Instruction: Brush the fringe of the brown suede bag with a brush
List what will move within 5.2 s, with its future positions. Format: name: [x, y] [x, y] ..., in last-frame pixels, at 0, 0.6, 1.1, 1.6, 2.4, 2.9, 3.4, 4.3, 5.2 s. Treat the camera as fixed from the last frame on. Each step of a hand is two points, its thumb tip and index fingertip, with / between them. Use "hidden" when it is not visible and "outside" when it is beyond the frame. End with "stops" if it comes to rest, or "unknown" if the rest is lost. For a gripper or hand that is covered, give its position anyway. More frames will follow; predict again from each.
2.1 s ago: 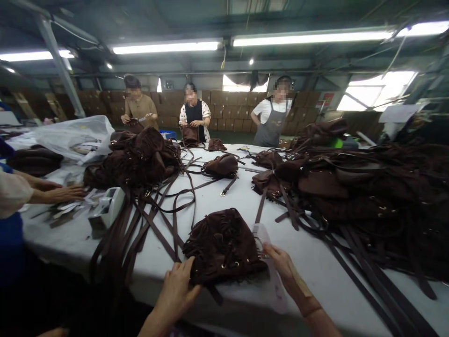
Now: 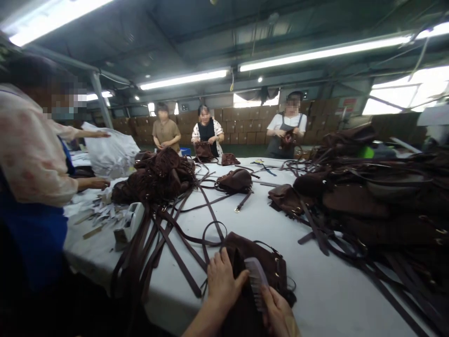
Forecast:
brown suede fringed bag: [254, 281] [255, 281] [249, 297] [246, 292] [244, 282] [242, 293] [225, 283] [221, 278] [222, 280]
pale plastic comb brush: [261, 292] [265, 288] [256, 263] [238, 281] [237, 272] [239, 297] [251, 293] [235, 267] [228, 297]
left hand: [245, 268]/[226, 248] [242, 279]/[233, 272] [230, 267]/[228, 276] [234, 259]/[230, 268] [238, 262]/[242, 269] [240, 253]/[239, 257] [222, 239]/[222, 247] [211, 253]/[212, 253] [228, 262]/[227, 269]
right hand: [264, 284]/[260, 299] [267, 285]/[263, 292] [261, 257]/[255, 245] [229, 285]/[225, 262] [234, 256]/[224, 255] [241, 287]/[236, 274] [251, 280]/[255, 269] [238, 267]/[234, 250] [229, 279]/[224, 273]

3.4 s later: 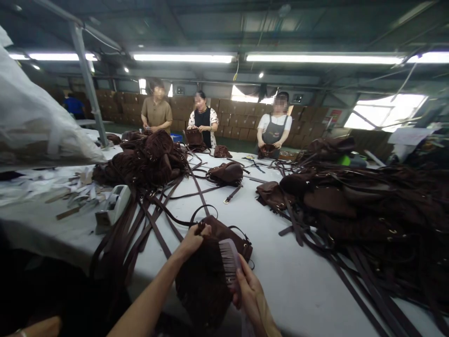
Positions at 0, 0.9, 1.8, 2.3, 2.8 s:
brown suede fringed bag: [210, 267] [208, 263] [206, 264] [202, 262] [201, 264]
pale plastic comb brush: [234, 276] [221, 253] [213, 280] [222, 278] [231, 277]
left hand: [211, 226]/[210, 234] [200, 240]/[201, 239] [214, 248]/[212, 255] [207, 242]/[208, 240] [196, 246]/[197, 241]
right hand: [237, 265]/[239, 255] [224, 252]/[222, 237] [216, 264]/[210, 257] unknown

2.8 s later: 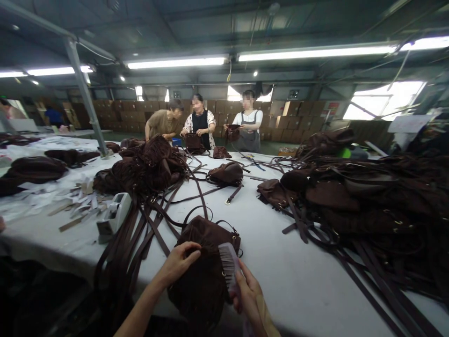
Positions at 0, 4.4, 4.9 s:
brown suede fringed bag: [203, 267] [200, 256] [210, 250]
left hand: [197, 249]/[199, 243] [211, 228]/[210, 220] unknown
right hand: [236, 262]/[238, 255] [219, 232]/[212, 235] unknown

